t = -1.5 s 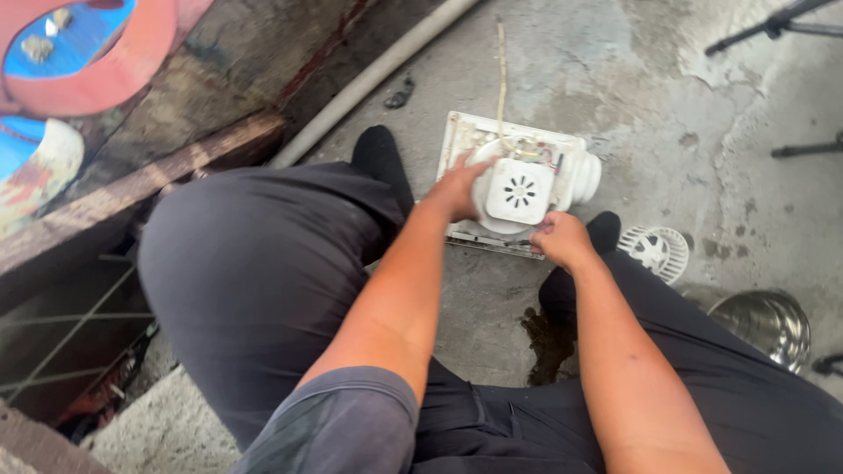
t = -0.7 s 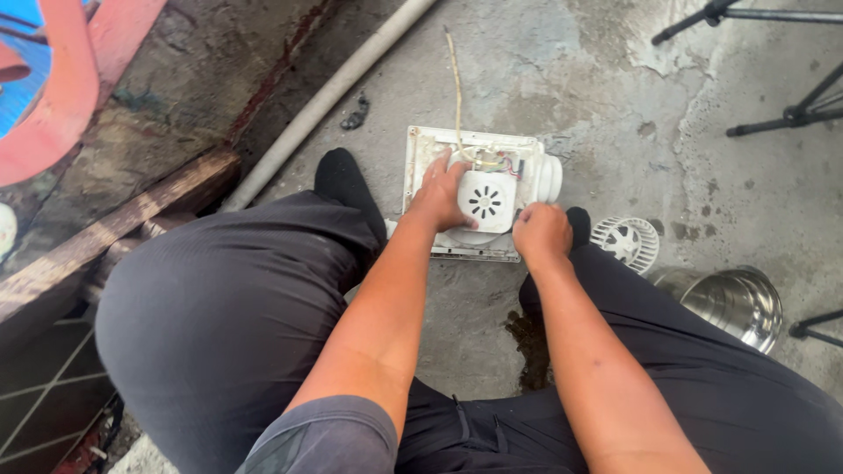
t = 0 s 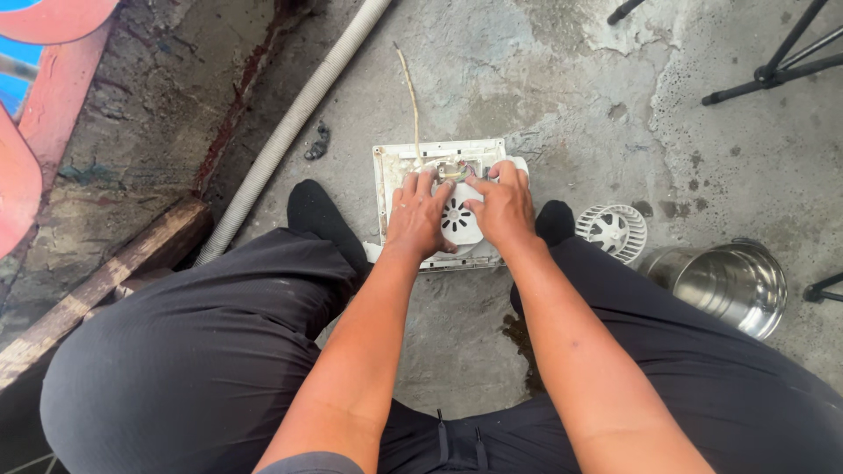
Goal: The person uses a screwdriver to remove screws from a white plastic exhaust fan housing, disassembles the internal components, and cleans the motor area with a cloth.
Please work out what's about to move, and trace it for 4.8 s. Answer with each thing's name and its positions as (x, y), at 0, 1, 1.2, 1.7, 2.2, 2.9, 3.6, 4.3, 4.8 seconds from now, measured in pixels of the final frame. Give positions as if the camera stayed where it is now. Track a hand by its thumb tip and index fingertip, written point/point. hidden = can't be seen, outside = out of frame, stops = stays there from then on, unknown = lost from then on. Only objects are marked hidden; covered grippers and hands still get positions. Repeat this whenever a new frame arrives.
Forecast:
white plastic exhaust fan housing: (448, 204) (451, 180) (452, 177) (452, 173) (457, 173) (454, 173) (450, 174) (456, 165) (480, 186)
left hand: (453, 254)/(452, 182) (449, 246)/(455, 187) (450, 247)/(456, 187) (450, 247)/(456, 187) (440, 210)/(420, 199) (435, 197)/(424, 198) (440, 193)/(425, 200) (462, 244)/(460, 191) (454, 207)/(436, 146)
right hand: (467, 206)/(467, 182) (479, 198)/(492, 165) (483, 179)/(493, 163) (485, 176)/(493, 170) (489, 175)/(499, 171) (486, 178)/(497, 177) (484, 180)/(494, 178) (480, 173)/(493, 167) (475, 163)/(475, 134)

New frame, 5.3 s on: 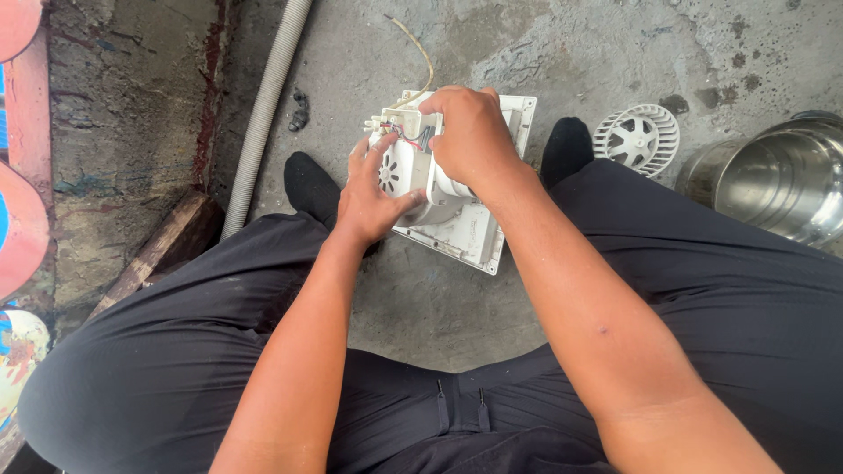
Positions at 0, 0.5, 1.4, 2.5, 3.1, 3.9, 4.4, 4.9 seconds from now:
white plastic exhaust fan housing: (448, 175) (444, 174) (401, 142) (403, 149) (402, 157) (408, 153) (409, 153) (417, 160)
left hand: (423, 198)/(390, 135) (438, 200)/(356, 148) (418, 224)/(404, 138) (417, 211)/(401, 114) (420, 219)/(406, 126) (413, 214)/(413, 133) (414, 215)/(409, 129) (409, 205)/(416, 147)
right hand: (434, 143)/(424, 110) (449, 145)/(438, 109) (487, 195)/(496, 161) (476, 166)/(483, 128) (489, 165)/(485, 143) (489, 166)/(487, 148) (492, 172)/(498, 146) (494, 170)/(497, 144)

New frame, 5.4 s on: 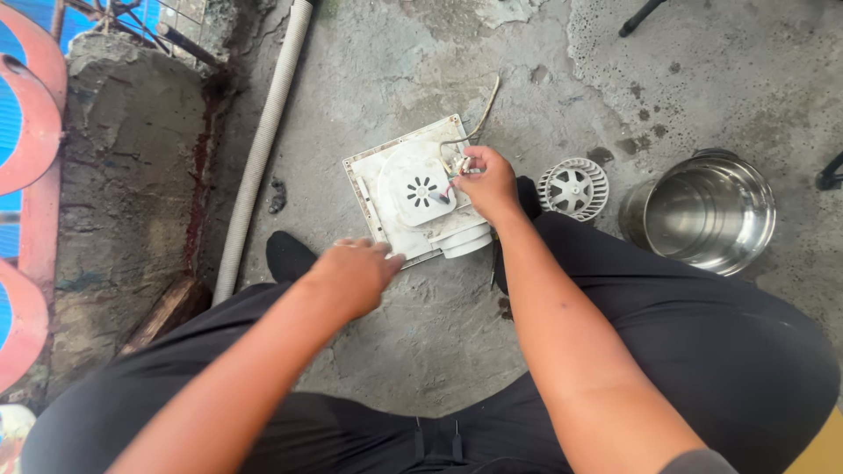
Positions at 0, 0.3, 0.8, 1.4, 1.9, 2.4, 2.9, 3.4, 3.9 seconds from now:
left hand: (377, 281)/(401, 252) (404, 226)/(413, 191) (422, 217)/(443, 177) (450, 181)/(462, 177) (455, 179)/(459, 177) (452, 177)/(457, 174) (462, 179)/(457, 179) (451, 172)/(454, 173) (447, 170)/(451, 173)
right hand: (458, 182)/(466, 152) (464, 199)/(468, 155) (468, 203)/(471, 166) (467, 208)/(465, 179) (475, 206)/(471, 173) (473, 199)/(468, 178) (466, 181)/(464, 180) (464, 179)/(464, 175) (467, 180)/(468, 174)

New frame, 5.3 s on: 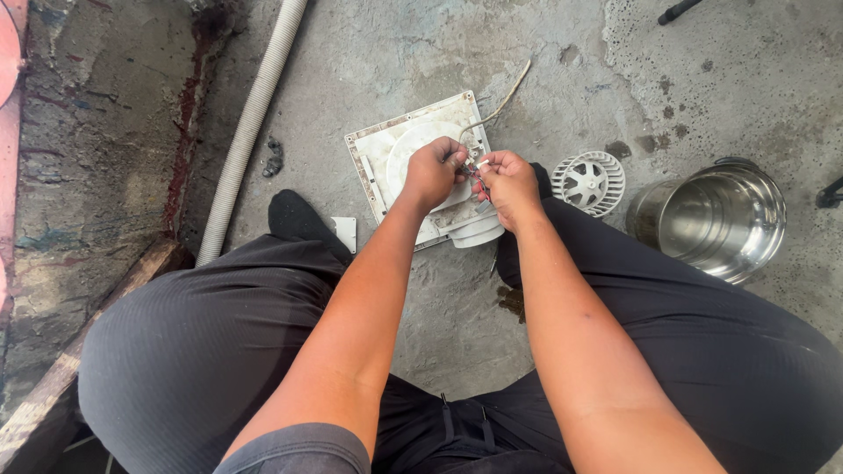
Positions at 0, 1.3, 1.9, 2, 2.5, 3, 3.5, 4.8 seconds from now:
white plastic exhaust fan housing: (423, 170) (423, 170) (423, 168) (422, 168) (425, 167) (426, 167) (425, 165) (389, 157)
left hand: (463, 154)/(465, 158) (467, 156)/(458, 155) (469, 177)/(474, 150) (467, 176)/(475, 148) (457, 170)/(461, 139) (441, 168)/(442, 144) (445, 216)/(430, 138) (438, 196)/(420, 111)
right hand: (481, 165)/(480, 163) (470, 173)/(468, 150) (487, 166)/(482, 156) (487, 166)/(482, 155) (489, 167)/(486, 154) (487, 171)/(493, 164) (478, 163)/(496, 160) (476, 151)/(484, 137)

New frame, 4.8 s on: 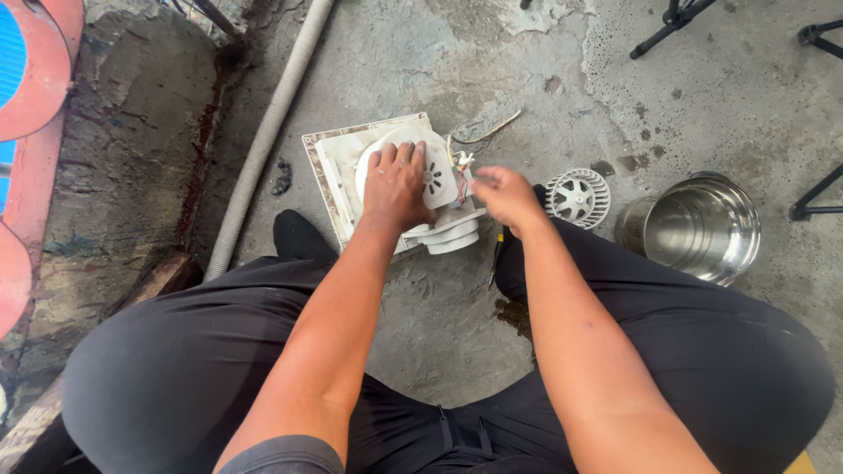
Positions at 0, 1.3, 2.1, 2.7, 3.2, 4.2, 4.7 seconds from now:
white plastic exhaust fan housing: (389, 184) (422, 184) (385, 149) (385, 160) (419, 168) (412, 168) (445, 195)
left hand: (433, 222)/(419, 143) (360, 190)/(349, 187) (340, 169)/(314, 153) (416, 183)/(403, 173) (360, 196)/(360, 175) (339, 223)/(334, 192) (394, 166)/(388, 113)
right hand: (470, 183)/(478, 171) (442, 203)/(459, 180) (436, 195)/(437, 164) (407, 157)/(415, 134) (427, 159)/(401, 135) (453, 171)/(439, 119) (489, 93)/(489, 32)

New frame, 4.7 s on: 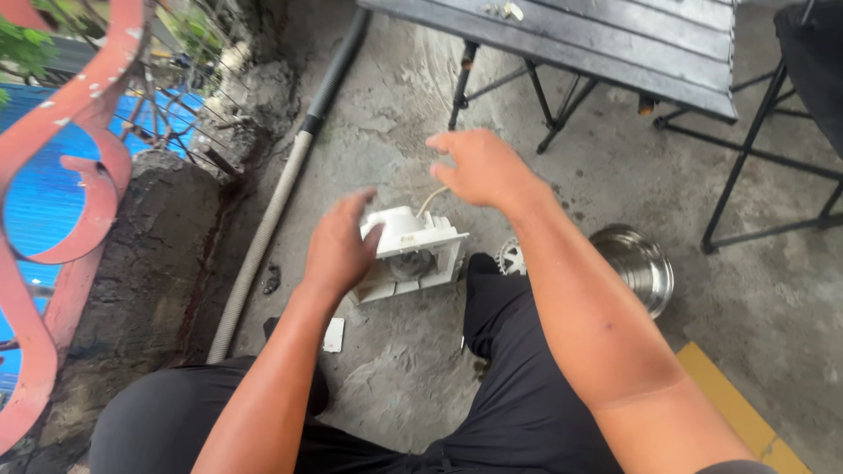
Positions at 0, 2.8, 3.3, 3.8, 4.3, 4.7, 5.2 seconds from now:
white plastic exhaust fan housing: (408, 253) (408, 253) (408, 253) (408, 253) (408, 253) (408, 253) (422, 297)
yellow and black cloth: hidden hidden hidden (371, 107) (374, 401) (393, 416) (393, 416)
small translucent bottle with dark tip: hidden hidden hidden hidden (447, 300) (480, 297) (462, 332)
left hand: (380, 228)/(373, 194) outside unknown
right hand: (433, 174)/(428, 144) (608, 16)/(623, 17) (621, 30)/(633, 28) (586, 137)/(593, 131) (469, 304)/(471, 304) (492, 293)/(502, 291) (464, 338)/(470, 333)

